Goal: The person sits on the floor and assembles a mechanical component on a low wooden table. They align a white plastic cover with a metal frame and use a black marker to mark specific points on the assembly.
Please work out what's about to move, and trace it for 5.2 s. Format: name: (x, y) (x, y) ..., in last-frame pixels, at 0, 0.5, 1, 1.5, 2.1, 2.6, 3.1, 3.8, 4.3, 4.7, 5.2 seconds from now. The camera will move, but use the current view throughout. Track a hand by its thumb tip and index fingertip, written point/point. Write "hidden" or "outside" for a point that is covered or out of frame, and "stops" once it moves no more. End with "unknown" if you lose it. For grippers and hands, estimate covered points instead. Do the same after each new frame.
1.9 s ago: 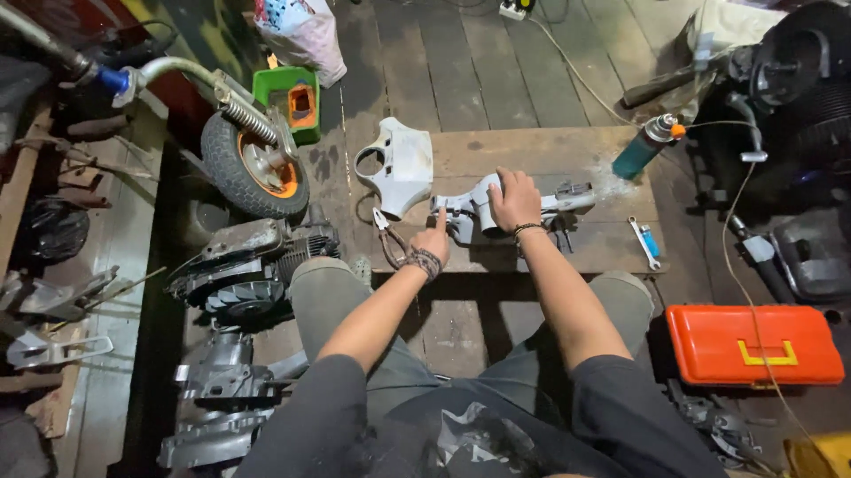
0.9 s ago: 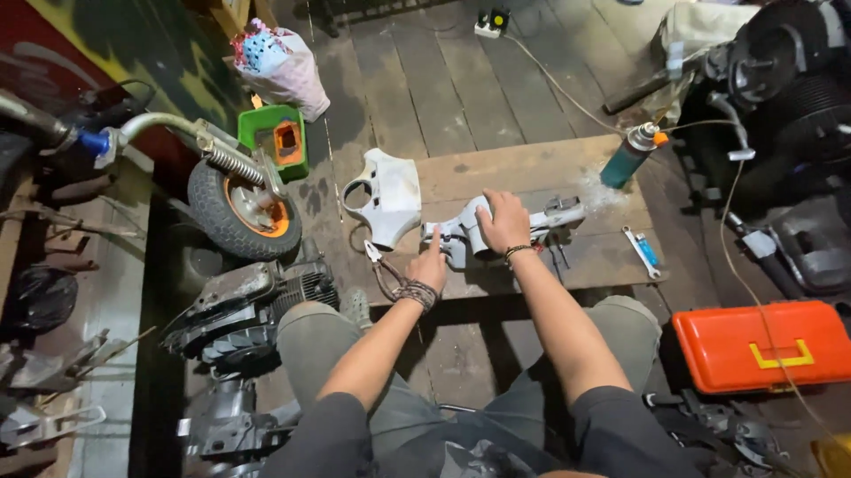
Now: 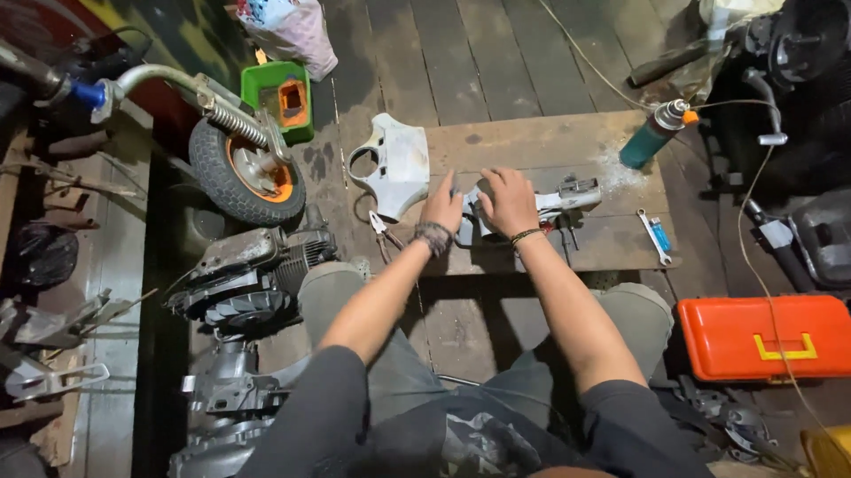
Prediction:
black-handled marker-like tool: hidden (476, 169) (484, 180) (496, 192) (524, 185) hidden hidden hidden hidden hidden hidden
left hand: (458, 192)/(450, 169) (477, 188)/(473, 158) (477, 195)/(481, 171) (497, 238)/(481, 164) (497, 238)/(483, 167) (498, 233)/(485, 169) (499, 234)/(494, 174) (494, 213)/(481, 168) stops
right hand: (480, 194)/(483, 172) (484, 185)/(485, 176) (475, 186)/(484, 183) (498, 177)/(492, 187) (526, 169)/(517, 168) (508, 231)/(504, 203) (502, 229)/(502, 202) (506, 228)/(507, 201) (507, 227)/(505, 199) (502, 229)/(503, 201) (501, 231)/(503, 201)

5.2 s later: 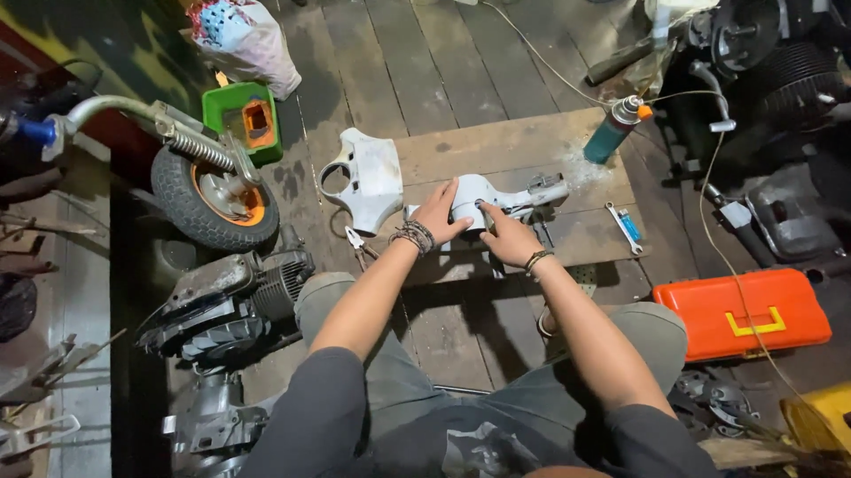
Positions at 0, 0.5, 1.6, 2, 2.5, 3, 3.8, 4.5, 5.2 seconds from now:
left hand: (473, 220)/(457, 178) (473, 218)/(455, 177) (473, 222)/(456, 178) (473, 220)/(456, 179) (473, 219)/(456, 177) (475, 233)/(458, 180) (473, 240)/(456, 178) stops

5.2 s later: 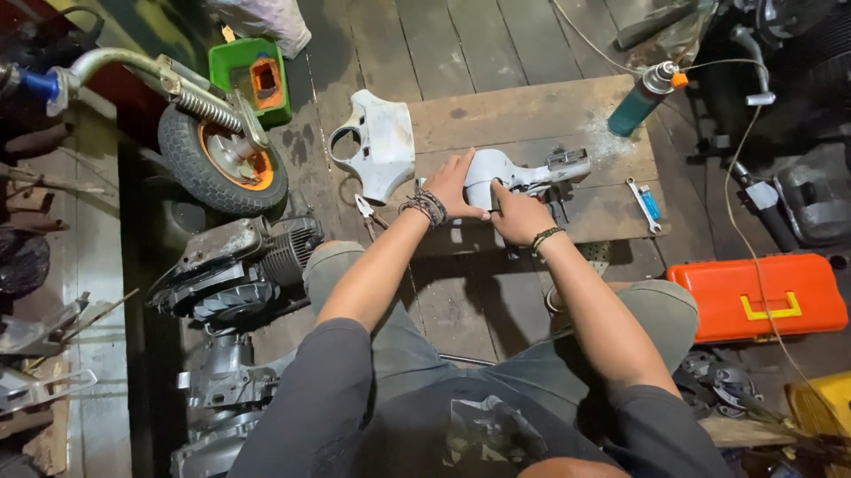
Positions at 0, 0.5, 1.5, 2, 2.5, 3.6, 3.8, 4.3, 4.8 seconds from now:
black-handled marker-like tool: hidden hidden (507, 205) (493, 175) (524, 158) (525, 162) stops
right hand: (492, 215)/(494, 183) (494, 220)/(495, 188) (504, 189)/(489, 182) (490, 187)/(487, 180) (512, 166)/(506, 164) (509, 171)/(512, 160) stops

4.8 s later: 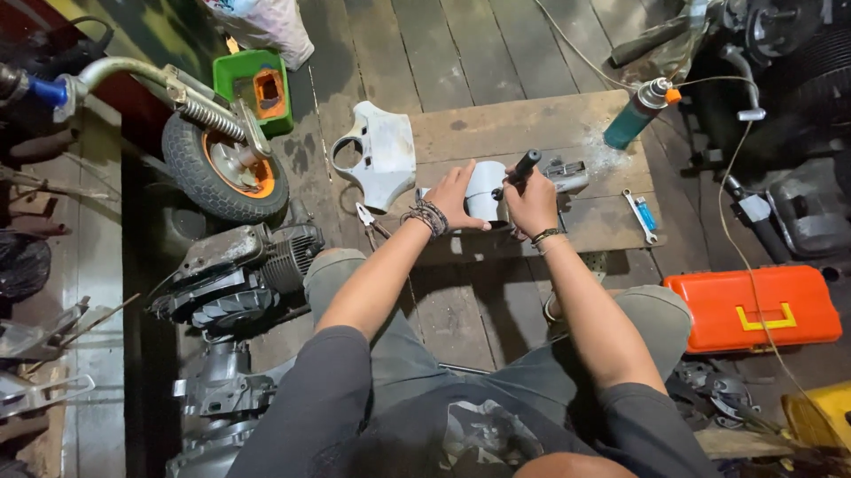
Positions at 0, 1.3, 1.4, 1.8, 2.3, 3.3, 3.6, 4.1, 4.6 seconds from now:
black-handled marker-like tool: (520, 171) (519, 180) (521, 181) (516, 183) (512, 186) stops
right hand: (509, 183)/(509, 172) (508, 179)/(514, 174) (508, 181)/(513, 176) (503, 183)/(507, 179) (499, 188)/(504, 185) (499, 187)/(504, 183) (498, 187)/(504, 184) (495, 191)/(502, 187) (497, 185)/(508, 172)

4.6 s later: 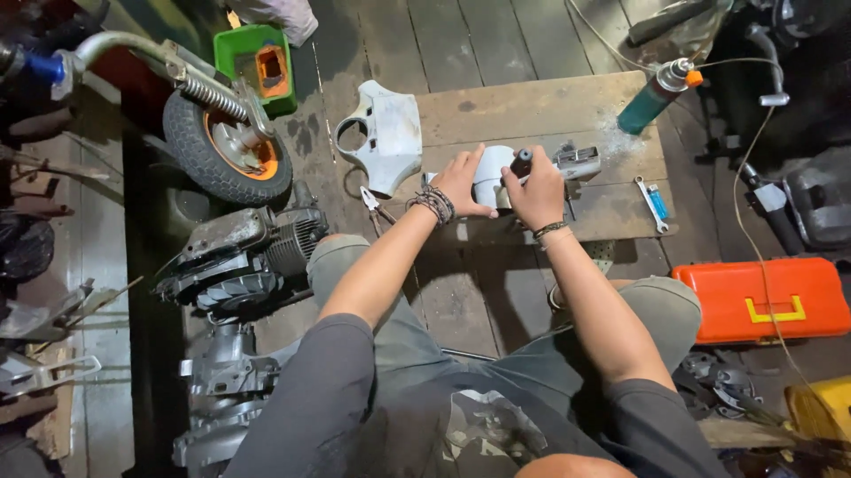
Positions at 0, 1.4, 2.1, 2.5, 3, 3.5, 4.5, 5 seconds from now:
right hand: (506, 170)/(518, 157) (504, 173)/(505, 150) stops

